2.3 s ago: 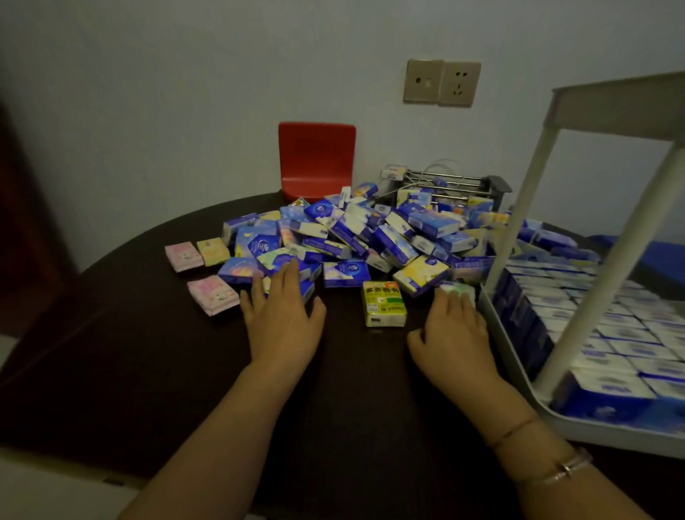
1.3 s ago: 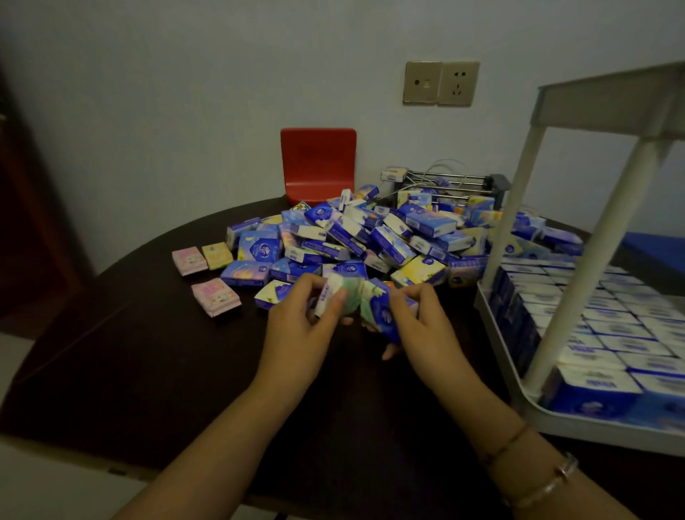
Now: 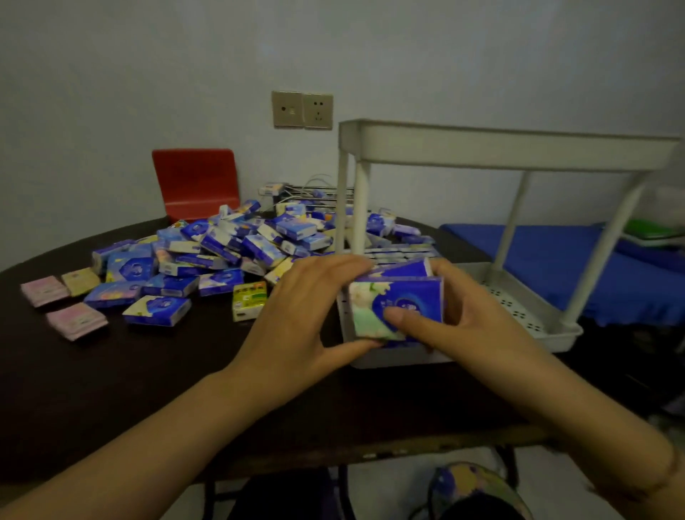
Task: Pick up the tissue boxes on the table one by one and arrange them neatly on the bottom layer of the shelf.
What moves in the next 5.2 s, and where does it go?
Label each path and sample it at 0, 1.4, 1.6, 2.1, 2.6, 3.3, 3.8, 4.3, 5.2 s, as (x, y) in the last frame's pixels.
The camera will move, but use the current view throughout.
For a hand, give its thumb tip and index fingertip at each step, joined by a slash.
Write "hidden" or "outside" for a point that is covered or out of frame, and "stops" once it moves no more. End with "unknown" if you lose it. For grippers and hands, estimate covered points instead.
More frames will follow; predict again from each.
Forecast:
blue and mint tissue pack: (396, 309) (460, 323) hidden hidden hidden hidden hidden (464, 321) (464, 321)
blue and green floral tissue pack: (398, 270) (453, 302) hidden hidden hidden hidden hidden hidden (458, 306)
blue and pale yellow tissue pack: (157, 310) (157, 310) (157, 310) (151, 308) (163, 313) (150, 301) (147, 306) (249, 260) (461, 259)
blue and pink tissue pack: (222, 282) (222, 282) (222, 282) (222, 282) (204, 288) (191, 293) (172, 293) (284, 250) (469, 251)
yellow-green box: (249, 300) (249, 300) (249, 300) (249, 300) (268, 302) (254, 302) stops
left hand: (380, 339)/(369, 259) (393, 340)/(368, 280) (359, 332)/(327, 263) (163, 317)/(139, 270) (170, 319)/(159, 282) (169, 323)/(154, 275) (175, 324)/(155, 282) (282, 290)/(263, 224) (379, 291)/(374, 275)
right hand: (388, 311)/(396, 270) (444, 317)/(422, 270) (379, 305)/(360, 286) (209, 300)/(205, 289) (198, 300)/(201, 278) (182, 314)/(174, 266) (172, 295)/(167, 275) (240, 281)/(262, 225) (452, 274)/(464, 245)

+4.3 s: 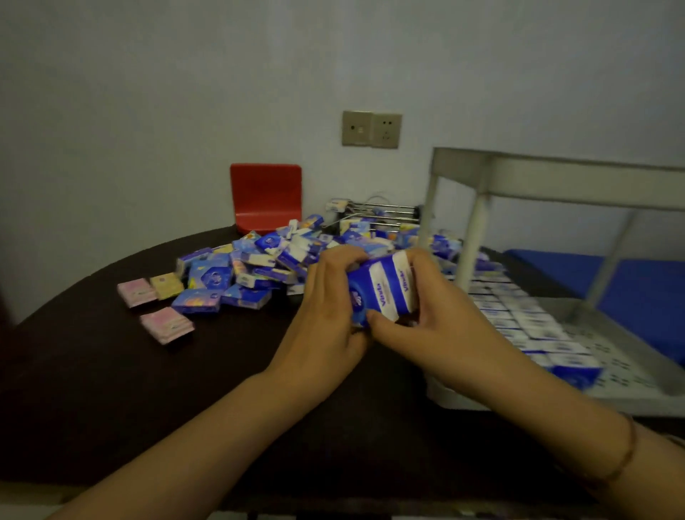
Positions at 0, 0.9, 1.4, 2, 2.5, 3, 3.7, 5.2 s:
blue and pale yellow tissue pack: (369, 293) (555, 296) (540, 300) (537, 295) stops
blue and pink tissue pack: (400, 283) (560, 287) (532, 293) (529, 282) stops
lavender and pink tissue pack: (197, 300) (197, 300) (197, 300) (197, 300) (197, 300) (197, 300) (199, 299) (271, 292)
yellow and blue tissue pack: (357, 292) (357, 292) (357, 292) (357, 292) (357, 292) (357, 292) (341, 292) (331, 291)
left hand: (381, 320)/(376, 254) (476, 328)/(462, 307) (470, 332)/(459, 305) (467, 329)/(460, 308) (472, 330)/(463, 306) (340, 322)/(346, 303) (229, 315)/(201, 278) (286, 301)/(265, 264)
right hand: (355, 312)/(377, 256) (539, 311)/(553, 279) (514, 315)/(508, 275) (527, 312)/(534, 319) (576, 287)/(578, 307) (373, 305)/(373, 316) (324, 294)/(339, 283) (325, 289)/(344, 263)

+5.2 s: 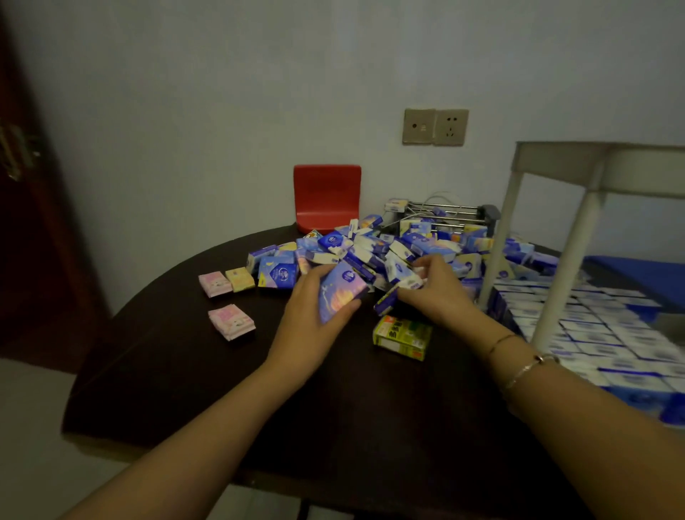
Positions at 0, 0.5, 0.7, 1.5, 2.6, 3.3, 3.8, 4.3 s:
lavender and pink tissue pack: (341, 289) (475, 302) (568, 313) outside (673, 331) stops
yellow and blue tissue pack: (398, 292) (530, 284) (635, 283) outside (681, 314) stops
dark blue tissue pack: (314, 296) (314, 296) (314, 296) (314, 296) (314, 296) (314, 296) (320, 296) (329, 292)
light blue tissue pack: hidden hidden (411, 290) (411, 290) (411, 290) (411, 290) (394, 293) (395, 276)
left hand: (360, 299)/(339, 262) (512, 336)/(490, 259) (638, 355)/(602, 265) (661, 345)/(615, 304) (645, 308)/(636, 297) (392, 304)/(414, 300) (338, 308)/(320, 285) (350, 291)/(332, 275)
right hand: (394, 290)/(412, 264) (533, 309)/(519, 254) (648, 315)/(612, 251) outside outside (493, 336)/(473, 322) (383, 295)/(419, 272) (384, 270)/(402, 275)

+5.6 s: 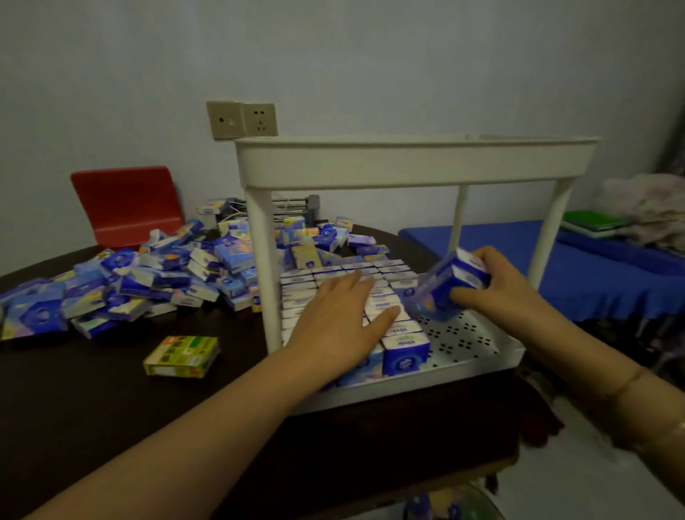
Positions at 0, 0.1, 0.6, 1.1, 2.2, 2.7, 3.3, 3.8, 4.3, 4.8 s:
dark blue tissue pack: (441, 285) (446, 295) (412, 293) (412, 293) hidden hidden hidden hidden hidden hidden
light blue tissue pack: (458, 287) (457, 301) (420, 306) (419, 307) hidden hidden hidden hidden hidden hidden
blue and orange tissue pack: hidden hidden hidden hidden (44, 304) (55, 317) (55, 324) (148, 309) (421, 271) (424, 303)
pale blue patterned tissue pack: hidden hidden hidden hidden (145, 297) (131, 276) (39, 302) (189, 318) (444, 287) (433, 321)
left hand: (398, 307)/(376, 268) (395, 312)/(377, 280) (392, 313)/(380, 284) (391, 304)/(379, 290) (85, 320)/(71, 282) (95, 324)/(75, 293) (58, 304)/(64, 287) (212, 320)/(188, 265) (427, 322)/(399, 262) (410, 358)/(382, 294)
right hand: (444, 293)/(456, 265) (443, 310)/(452, 281) (406, 324)/(414, 295) (452, 307)/(437, 288) (156, 300)/(157, 284) (150, 283)/(155, 272) (112, 317)/(89, 290) (217, 312)/(233, 256) (448, 288)/(442, 257) (428, 329)/(417, 286)

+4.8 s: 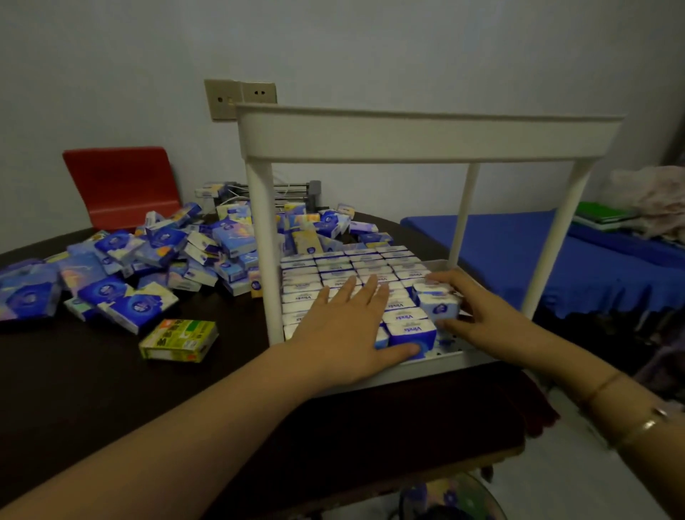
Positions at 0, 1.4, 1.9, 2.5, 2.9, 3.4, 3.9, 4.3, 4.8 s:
pale blue patterned tissue pack: (440, 308) hidden hidden hidden hidden hidden (431, 296) (431, 296) hidden
blue and cream tissue pack: (139, 307) (139, 307) (149, 304) (117, 259) (179, 287) (435, 296) (474, 313) (458, 329) (454, 332)
royal blue tissue pack: (104, 293) (104, 293) (95, 289) (39, 246) (133, 248) (409, 266) (456, 292) (445, 306) (443, 308)
left hand: (416, 346)/(387, 280) (96, 305)/(96, 276) (99, 301)/(108, 283) (91, 297)/(58, 250) (154, 300)/(93, 218) (412, 294)/(397, 231) (423, 343)/(404, 282) (422, 343)/(416, 286) (422, 342)/(406, 283)
right hand: (433, 316)/(423, 273) (149, 310)/(141, 300) (119, 324)/(150, 281) (68, 234)/(121, 248) (163, 242)/(198, 259) (439, 301)/(430, 249) (478, 315)/(467, 278) (456, 337)/(439, 287) (451, 347)/(427, 274)

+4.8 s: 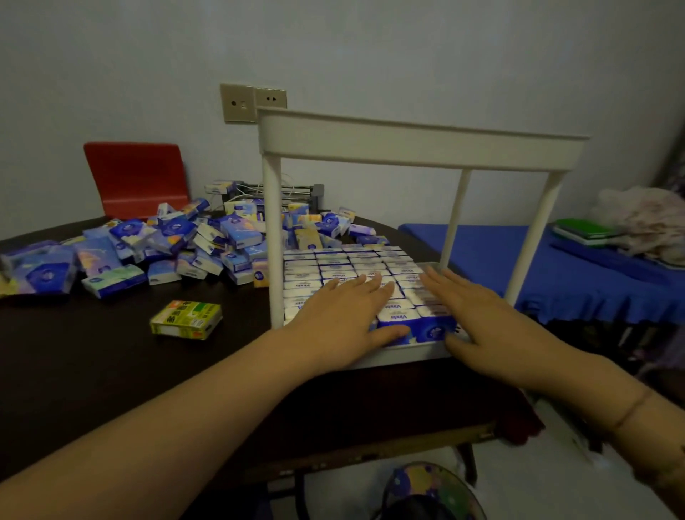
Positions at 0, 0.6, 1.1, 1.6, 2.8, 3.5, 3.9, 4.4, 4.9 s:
mint green and blue tissue pack: (115, 281) (115, 281) (130, 275) (114, 283) (310, 255) (426, 245) (413, 245) (413, 245) hidden
pink and blue gradient tissue pack: hidden hidden (207, 246) (237, 246) (355, 279) (425, 259) (421, 257) (418, 252) hidden
left hand: (408, 326)/(397, 275) (157, 288)/(172, 285) (119, 285)/(104, 254) (115, 287)/(98, 265) (349, 270)/(348, 275) (389, 271)/(381, 252) (388, 272)/(380, 252) (385, 251)/(380, 255) (218, 281)/(230, 282)
right hand: (433, 333)/(416, 267) (185, 293)/(158, 279) (191, 265)/(196, 245) (230, 244)/(237, 222) (373, 292)/(366, 266) (426, 267)/(431, 256) (420, 269)/(424, 276) (444, 251)/(428, 252) (249, 267)/(226, 271)

